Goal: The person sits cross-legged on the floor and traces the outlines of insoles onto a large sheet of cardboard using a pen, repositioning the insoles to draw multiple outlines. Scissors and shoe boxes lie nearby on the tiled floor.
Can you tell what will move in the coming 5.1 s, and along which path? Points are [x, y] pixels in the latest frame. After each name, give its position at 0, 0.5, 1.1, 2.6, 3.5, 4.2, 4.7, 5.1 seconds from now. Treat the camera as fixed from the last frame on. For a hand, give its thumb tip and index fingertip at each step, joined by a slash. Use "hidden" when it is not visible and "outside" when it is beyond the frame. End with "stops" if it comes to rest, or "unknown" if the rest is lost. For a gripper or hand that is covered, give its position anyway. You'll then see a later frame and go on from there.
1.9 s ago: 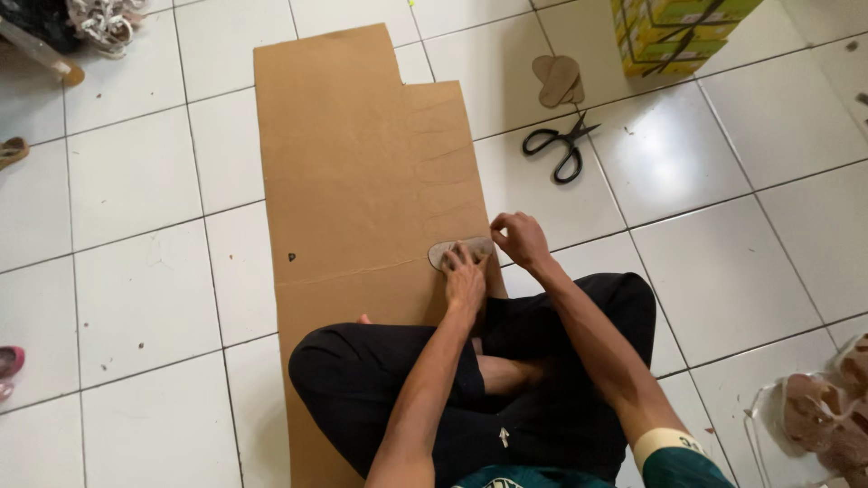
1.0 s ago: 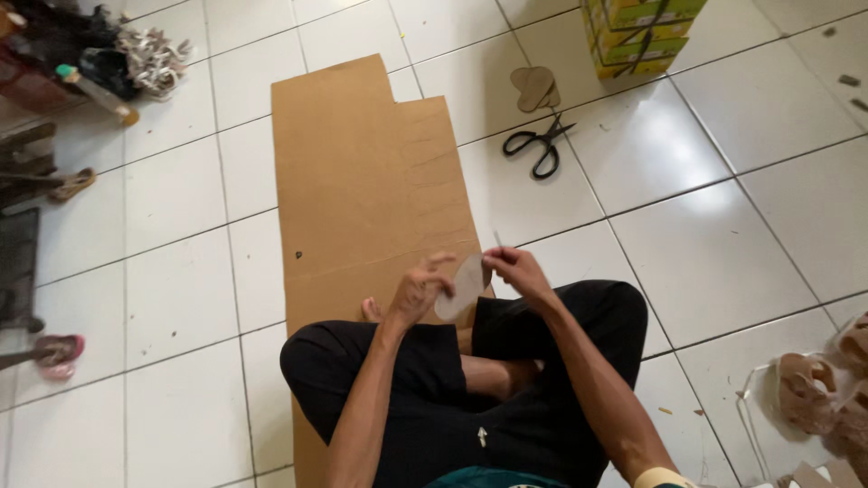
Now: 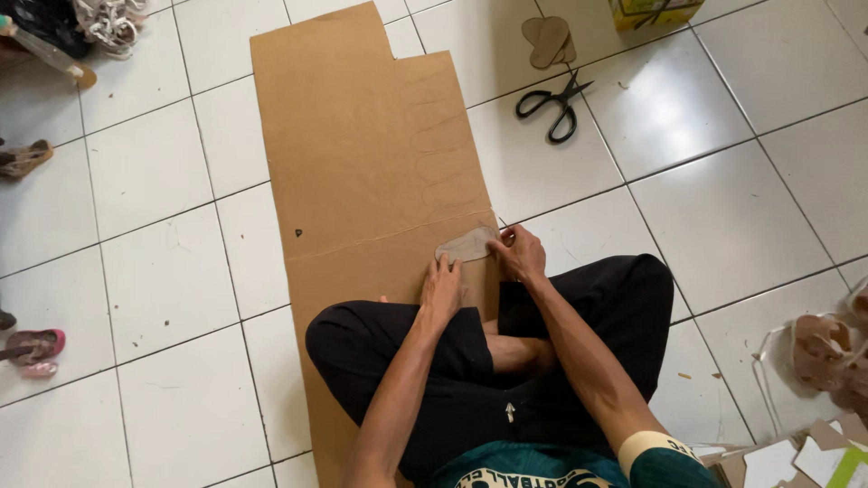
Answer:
left hand: [463, 285]/[456, 252] [468, 277]/[467, 248] [477, 282]/[472, 247] [477, 283]/[476, 248] [477, 283]/[476, 248] [484, 286]/[475, 246] stops

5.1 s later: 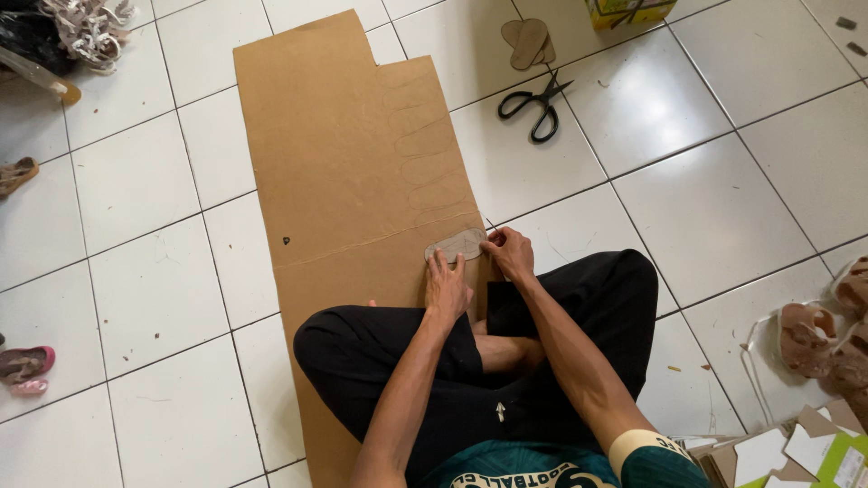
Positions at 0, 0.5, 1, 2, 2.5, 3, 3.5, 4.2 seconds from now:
thin pen: [494, 230] [528, 221] [497, 230] [524, 222] [457, 230] [441, 236] [477, 235] [473, 253]
left hand: [469, 289]/[460, 251] [477, 289]/[470, 240] [471, 281]/[471, 239] [475, 288]/[470, 243] [476, 282]/[456, 249] [479, 283]/[460, 251] [456, 249]/[478, 237] [456, 242]/[476, 245]
right hand: [474, 236]/[486, 232] [518, 204]/[504, 218] [480, 218]/[481, 220] [510, 207]/[508, 201] [429, 232]/[432, 226] [426, 231]/[432, 231] [469, 222]/[472, 223] [464, 246]/[468, 246]

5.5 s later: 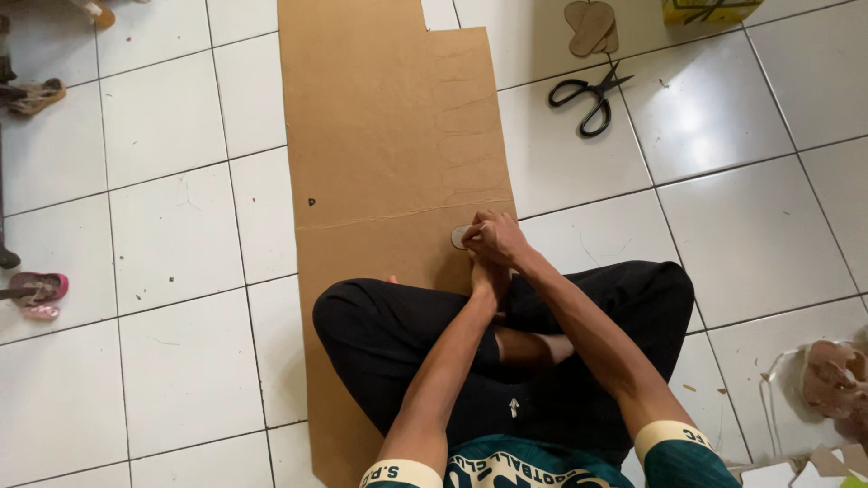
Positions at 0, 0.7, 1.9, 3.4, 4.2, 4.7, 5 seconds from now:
grey-beige insole template: [472, 237] [469, 237] [468, 239] [442, 217] [448, 223] [457, 225] [455, 221]
thin pen: [472, 235] [462, 233] hidden [460, 193] [442, 121] [431, 79] [478, 157]
left hand: [508, 258]/[500, 236] [510, 254]/[499, 226] [508, 253]/[497, 235] [437, 220]/[431, 213] [443, 220]/[436, 213] [448, 230]/[443, 210] [453, 217]/[447, 204]
right hand: [457, 240]/[457, 237] [446, 240]/[454, 237] [442, 221]/[445, 223] [485, 186]/[478, 157] [458, 104]/[456, 81] [450, 68]/[445, 35] [496, 151]/[491, 125]

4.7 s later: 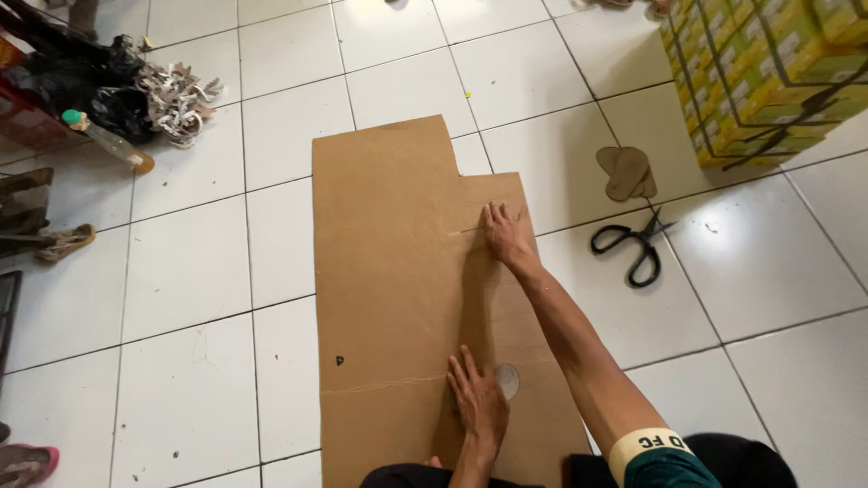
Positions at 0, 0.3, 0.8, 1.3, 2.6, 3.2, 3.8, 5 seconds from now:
grey-beige insole template: [499, 381] [499, 382] [513, 414] [547, 470] [552, 448] stops
thin pen: [468, 230] [524, 316] [638, 408] [623, 442] [624, 429] [630, 435] [637, 434] [641, 434]
left hand: [489, 387]/[482, 362] [497, 377]/[489, 361] [509, 401]/[498, 388] [519, 470]/[535, 480] [550, 482]/[554, 443] stops
right hand: [488, 221]/[482, 190] [544, 312]/[536, 282] [632, 415]/[624, 430] [612, 443]/[592, 453] [585, 446]/[616, 444] [585, 441]/[616, 444] [590, 447]/[624, 445] [589, 451]/[624, 451]

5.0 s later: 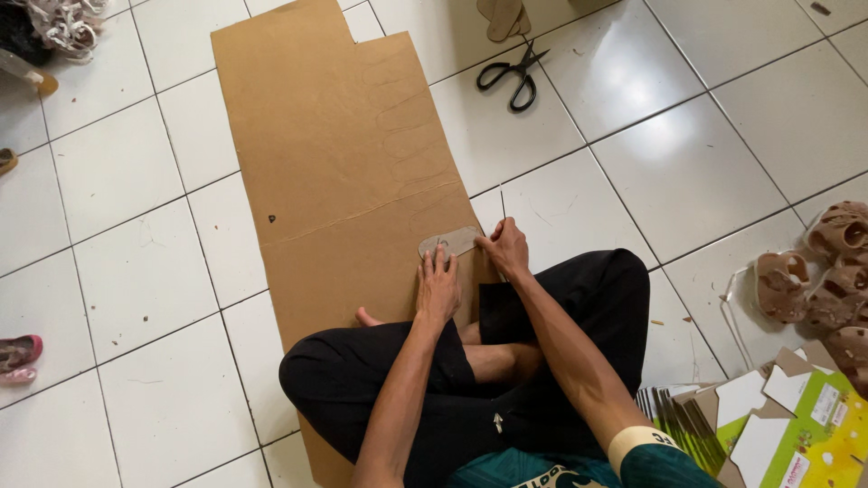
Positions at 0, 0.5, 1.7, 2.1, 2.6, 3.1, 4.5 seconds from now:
thin pen: [503, 209] [502, 209] [505, 209] [522, 212] [526, 209] [518, 221] [457, 226]
left hand: [458, 280]/[453, 250] [458, 281]/[453, 251] [461, 282]/[457, 246] [459, 280]/[456, 246] [469, 279]/[465, 238] stops
right hand: [467, 231]/[493, 226] [466, 230]/[493, 223] [469, 231]/[496, 223] [491, 211]/[504, 219] [516, 198]/[500, 224] [498, 207]/[500, 212] [445, 220]/[447, 218]

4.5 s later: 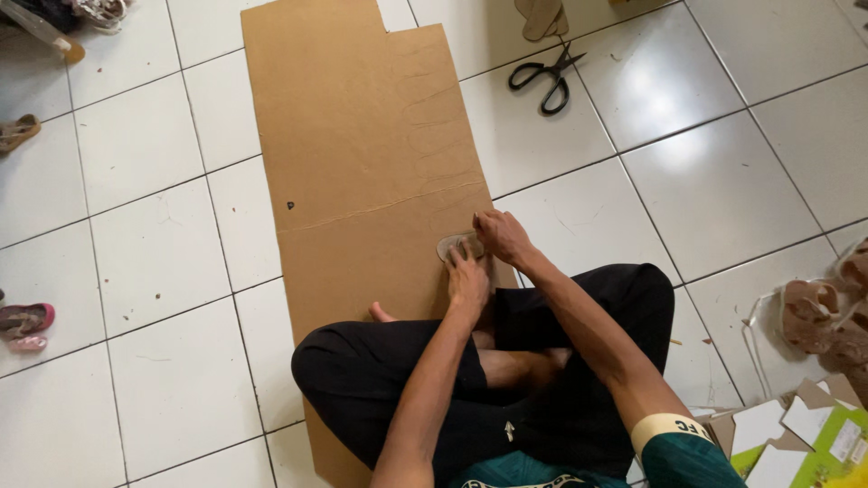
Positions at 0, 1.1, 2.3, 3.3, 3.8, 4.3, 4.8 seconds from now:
grey-beige insole template: [465, 245] [473, 244] [459, 248] [459, 252] [464, 253] [440, 284] [471, 260]
thin pen: [479, 228] [471, 256] [454, 251] [490, 233] [508, 224] [531, 233] [529, 263]
left hand: [484, 272]/[490, 240] [471, 251]/[495, 243] [494, 266]/[488, 240] [493, 269]/[487, 245] [496, 274]/[483, 244] [469, 278]/[460, 275] [437, 262]/[440, 255]
right hand: [467, 220]/[470, 218] [456, 251]/[455, 250] [442, 261]/[441, 256] [425, 235]/[427, 234] [497, 214]/[500, 209] [514, 215]/[510, 214] [492, 247]/[490, 244]

